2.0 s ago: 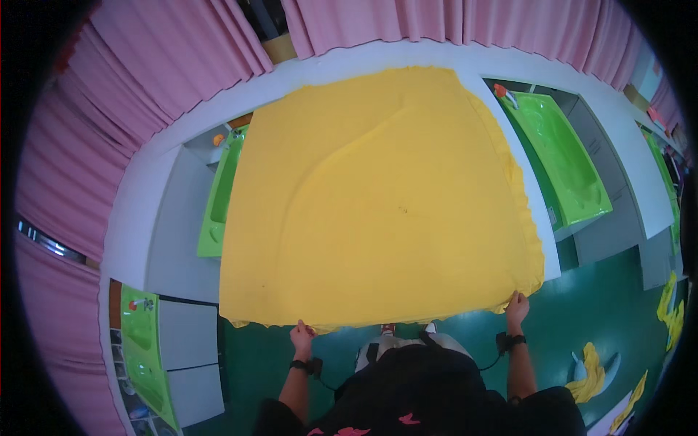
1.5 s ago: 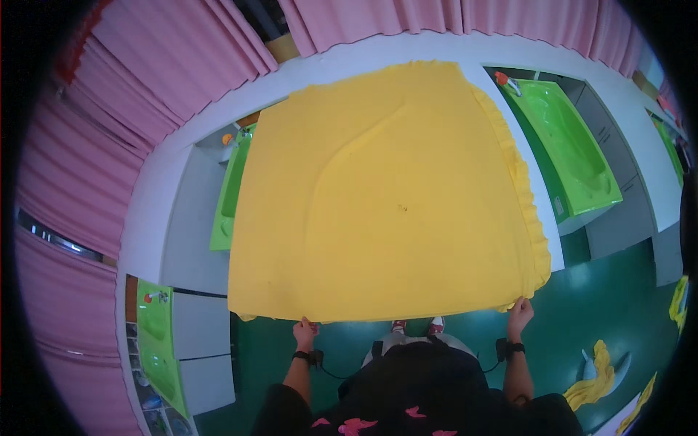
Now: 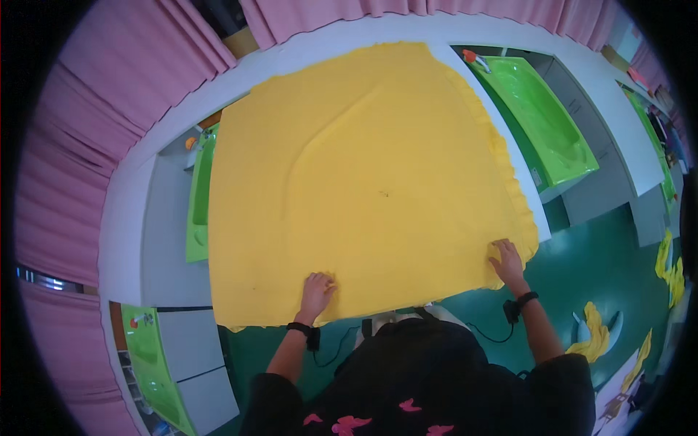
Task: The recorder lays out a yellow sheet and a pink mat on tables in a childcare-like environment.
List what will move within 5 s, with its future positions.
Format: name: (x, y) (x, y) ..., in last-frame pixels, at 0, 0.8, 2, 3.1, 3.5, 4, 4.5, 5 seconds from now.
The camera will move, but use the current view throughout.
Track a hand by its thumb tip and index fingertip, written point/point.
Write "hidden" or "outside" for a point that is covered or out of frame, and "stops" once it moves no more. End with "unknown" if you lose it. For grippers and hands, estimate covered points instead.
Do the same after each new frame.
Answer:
mat covered with yellow ruffled sheet: (363, 182) (365, 185) (360, 185) (357, 192) (358, 200) (362, 188) (366, 177) (367, 174)
left hand: (336, 288)/(332, 283) (337, 281)/(335, 279) (367, 281)/(363, 279) (365, 302)/(358, 290) (339, 322)/(341, 316) (340, 315)/(341, 309) (297, 310)/(304, 315) (287, 304)/(292, 310)
right hand: (495, 258)/(498, 246) (491, 246)/(493, 245) (476, 254)/(476, 249) (481, 272)/(481, 261) (489, 282)/(489, 278) (492, 273)/(493, 270) (517, 240)/(523, 241) (506, 268)/(509, 268)

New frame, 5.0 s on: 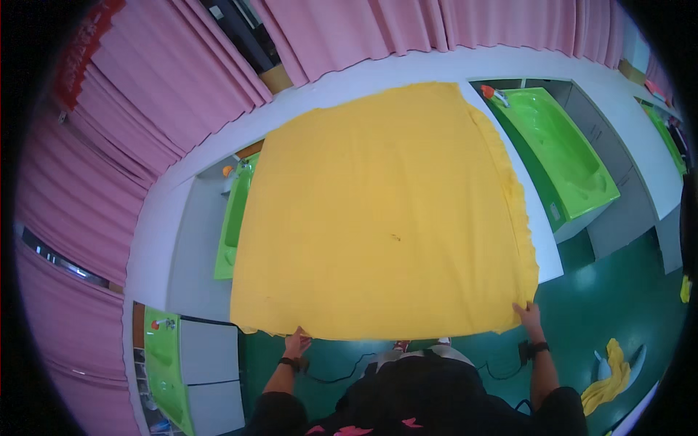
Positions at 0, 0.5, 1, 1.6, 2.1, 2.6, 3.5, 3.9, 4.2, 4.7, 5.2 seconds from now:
mat covered with yellow ruffled sheet: (382, 213) (377, 219) (351, 223) (364, 219) (358, 220) (360, 216) (361, 223) (374, 217) (386, 212) (404, 203) (395, 202)
left hand: (300, 327)/(305, 333) (274, 273)/(276, 271) (316, 311)/(306, 295) (264, 278)/(259, 267) (289, 346)/(276, 338) (281, 340)/(283, 339) (264, 318)/(263, 316) (271, 312)/(269, 310) (268, 315)/(264, 315) (286, 330)/(273, 323) (289, 328)/(271, 326)
right hand: (514, 305)/(517, 306) (475, 373)/(476, 374) (449, 311)/(454, 307) (406, 330)/(406, 327) (482, 272)/(484, 273) (474, 254)/(472, 252) (467, 319)/(468, 320) (479, 313)/(484, 314) (538, 281)/(547, 277) (561, 277)/(567, 277) (565, 275)/(565, 280)

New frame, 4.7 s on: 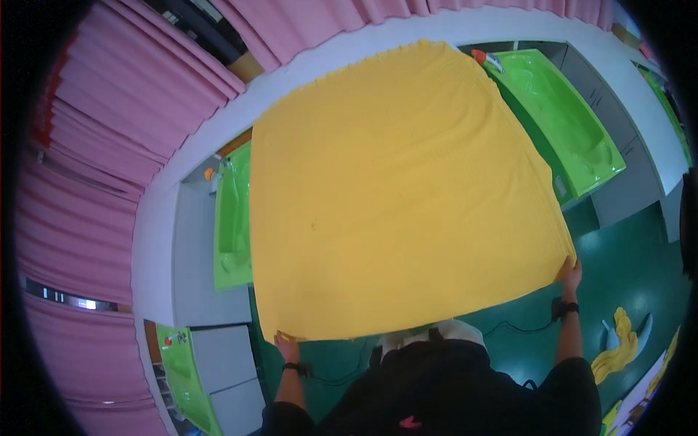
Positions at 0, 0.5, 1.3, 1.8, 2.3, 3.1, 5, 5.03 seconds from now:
mat covered with yellow ruffled sheet: (398, 191) (391, 191) (398, 189) (388, 200) (368, 201) (349, 204) (395, 206) (391, 206)
left hand: (292, 335)/(278, 329) (295, 331)/(277, 331) (292, 333)/(301, 332) (320, 325)/(327, 326) (248, 273)/(242, 275) (268, 322)/(256, 313) (278, 334)/(276, 338) (280, 335)/(281, 338)
right hand: (570, 259)/(576, 259) (573, 259)/(574, 263) (560, 289)/(559, 291) (565, 260)/(569, 262) (507, 345)/(507, 343) (399, 321)/(396, 322) (561, 246)/(573, 244) (563, 246)/(573, 246)

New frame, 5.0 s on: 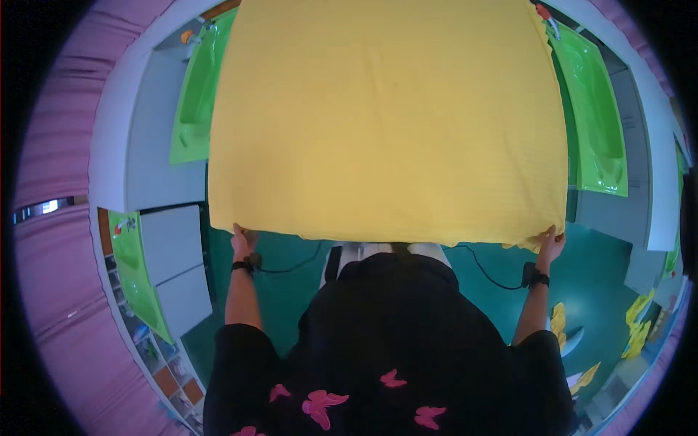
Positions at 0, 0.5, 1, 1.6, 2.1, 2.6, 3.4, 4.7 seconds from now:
mat covered with yellow ruffled sheet: (389, 106) (361, 95) (355, 71) (351, 64) (360, 71) (410, 97) (454, 118) (454, 118)
left hand: (234, 225)/(235, 229) (229, 225)/(237, 236) (246, 206)/(233, 229) (246, 207)/(234, 230) (248, 205)/(234, 228) (263, 223)/(275, 221) (247, 237)/(244, 238) (328, 203)/(327, 183)
right hand: (554, 225)/(561, 230) (556, 224)/(555, 231) (567, 212)/(562, 222) (565, 215)/(560, 223) (565, 214)/(561, 222) (560, 241)/(558, 242) (546, 248)/(556, 249) (510, 247)/(505, 249)

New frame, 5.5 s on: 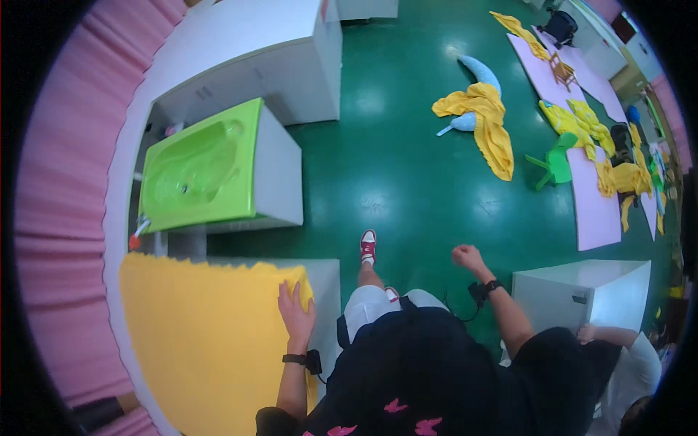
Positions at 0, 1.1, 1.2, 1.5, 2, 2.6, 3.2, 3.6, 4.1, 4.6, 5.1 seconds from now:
pink foam mat: (551, 85) (551, 85) (551, 85) (551, 85) (551, 85) (551, 85) (551, 85) (551, 85) (534, 75) (533, 75) (543, 70)
left hand: (310, 302)/(298, 286) (358, 102)/(357, 108) (358, 86)/(358, 91) (359, 66)/(358, 71) outside/(410, 2) outside outside outside outside stops
right hand: (455, 251)/(454, 253) (488, 114)/(486, 116) (488, 97)/(486, 99) (487, 69)/(485, 72) (487, 53)/(484, 56) (506, 24)/(504, 26) (534, 27)/(531, 29) (543, 54)/(539, 56) (531, 72)/(524, 74) (530, 72)/(523, 75) (547, 65)/(544, 67)

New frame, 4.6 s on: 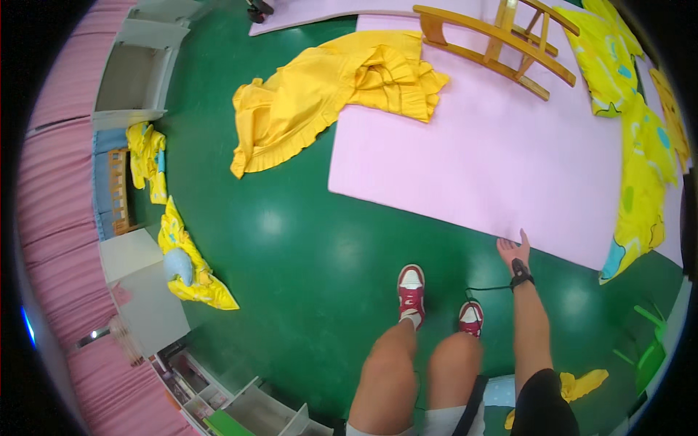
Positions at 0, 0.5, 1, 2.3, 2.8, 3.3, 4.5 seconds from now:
pink foam mat: (485, 153) (505, 137) (620, 113) hidden outside outside outside
right hand: (523, 229)/(508, 234) (563, 204)/(556, 205) unknown

